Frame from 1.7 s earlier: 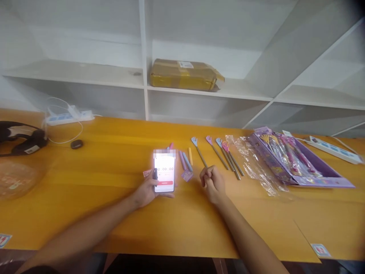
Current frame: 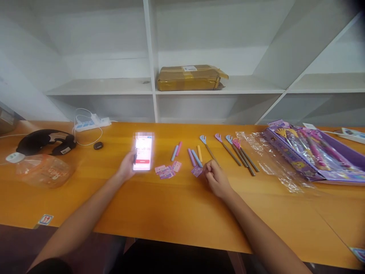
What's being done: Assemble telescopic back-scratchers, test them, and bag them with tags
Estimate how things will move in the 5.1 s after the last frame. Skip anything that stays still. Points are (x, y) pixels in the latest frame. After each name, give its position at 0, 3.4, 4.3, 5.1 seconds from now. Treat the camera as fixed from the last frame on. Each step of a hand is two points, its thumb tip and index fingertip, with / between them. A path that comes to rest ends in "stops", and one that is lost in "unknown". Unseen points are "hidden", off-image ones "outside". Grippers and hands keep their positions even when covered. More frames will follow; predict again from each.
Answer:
smartphone: (143, 152) (122, 159) (129, 156) (130, 155)
left hand: (140, 150)/(145, 146) (116, 146)/(112, 145) (133, 164)/(124, 152) (136, 163)/(125, 151)
right hand: (207, 172)/(211, 173) (230, 158)/(229, 160) (224, 166)/(224, 168) (222, 167)/(222, 169)

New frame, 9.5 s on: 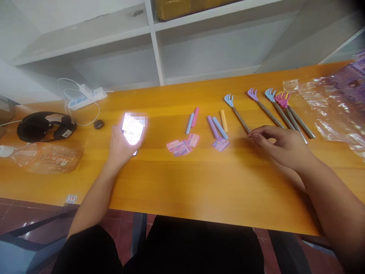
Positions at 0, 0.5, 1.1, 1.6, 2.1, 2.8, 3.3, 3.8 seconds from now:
smartphone: (133, 132) (132, 132) (132, 132) (132, 132) (133, 133) (133, 133) (133, 133) (113, 136)
left hand: (141, 141)/(126, 128) (141, 141)/(125, 128) (141, 140)/(125, 129) (141, 140)/(125, 129) (140, 140)/(125, 128) (141, 141)/(126, 128) (141, 140)/(126, 128) (122, 140)/(109, 130)

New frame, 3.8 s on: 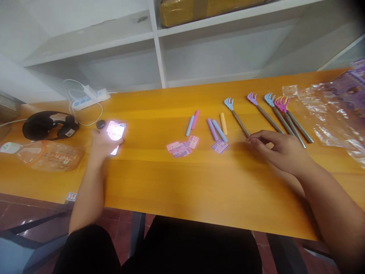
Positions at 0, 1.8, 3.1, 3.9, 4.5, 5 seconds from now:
smartphone: (115, 136) (98, 136) stops
blue-claw telescopic back-scratcher: (238, 119) (238, 119) (258, 116) (257, 134) (243, 143) (238, 145)
light blue handle grip: (190, 126) (190, 126) (187, 122) (185, 140) (187, 143) (186, 146)
left hand: (124, 141)/(111, 130) (119, 125)/(117, 119) (187, 128)/(183, 127) (176, 143)/(180, 139) (178, 146)/(183, 143) (177, 148)/(182, 145)
right hand: (252, 141)/(249, 142) (302, 116)/(296, 114) (256, 110)/(256, 121) (251, 128)/(245, 135) (247, 133)/(236, 141) (239, 136)/(233, 143)

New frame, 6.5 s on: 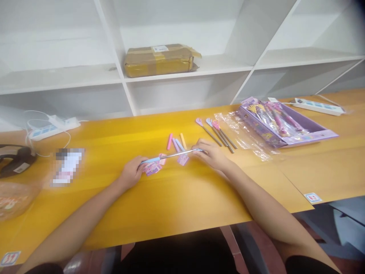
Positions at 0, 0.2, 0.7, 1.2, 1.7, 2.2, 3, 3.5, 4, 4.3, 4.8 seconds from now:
blue-claw telescopic back-scratcher: (185, 152) (184, 153) (182, 155) (180, 162) (180, 166) (178, 169) (175, 170) (171, 151) (169, 133) (170, 132) (200, 93)
light blue handle grip: (151, 161) (150, 161) (151, 162) (157, 168) (159, 170) (161, 171) (161, 173) (153, 152) (157, 135) (158, 133) (153, 84)
left hand: (146, 163)/(149, 161) (146, 163)/(149, 162) (146, 165)/(149, 163) (152, 171)/(155, 168) (153, 174)/(158, 168) (156, 175)/(159, 171) (158, 176)/(160, 173) (151, 155)/(149, 153) (156, 138)/(154, 139) (155, 136)/(152, 137) (104, 115)/(109, 113)
right hand: (194, 152)/(191, 152) (193, 152)/(189, 153) (191, 154)/(187, 154) (182, 163)/(179, 163) (180, 167)/(176, 167) (178, 169)/(176, 169) (177, 170)/(174, 171) (175, 152)/(175, 155) (171, 135)/(171, 136) (175, 132)/(172, 134) (221, 99)/(215, 100)

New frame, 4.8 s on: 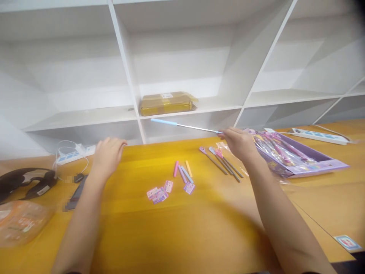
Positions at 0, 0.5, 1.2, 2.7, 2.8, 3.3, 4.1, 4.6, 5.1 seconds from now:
blue-claw telescopic back-scratcher: (201, 129) (183, 153) (181, 138) (183, 135) (181, 135) (177, 142) (179, 151) (174, 165) (175, 164)
light blue handle grip: (164, 122) (157, 160) (114, 146) (113, 142) (113, 143) (134, 147) (151, 156) (163, 166) (164, 165)
left hand: (126, 145)/(129, 143) (158, 162)/(156, 162) (115, 144)/(115, 145) (113, 143)/(113, 141) (114, 143)/(114, 141) (135, 147)/(134, 146) (151, 157)/(150, 157) (162, 166)/(161, 167) (163, 165)/(161, 165)
right hand: (219, 134)/(214, 134) (200, 149)/(197, 148) (246, 129)/(240, 131) (252, 129)/(244, 129) (250, 129)/(241, 129) (217, 141)/(209, 140) (205, 148)/(200, 150) (187, 165)/(180, 170) (185, 165)/(182, 169)

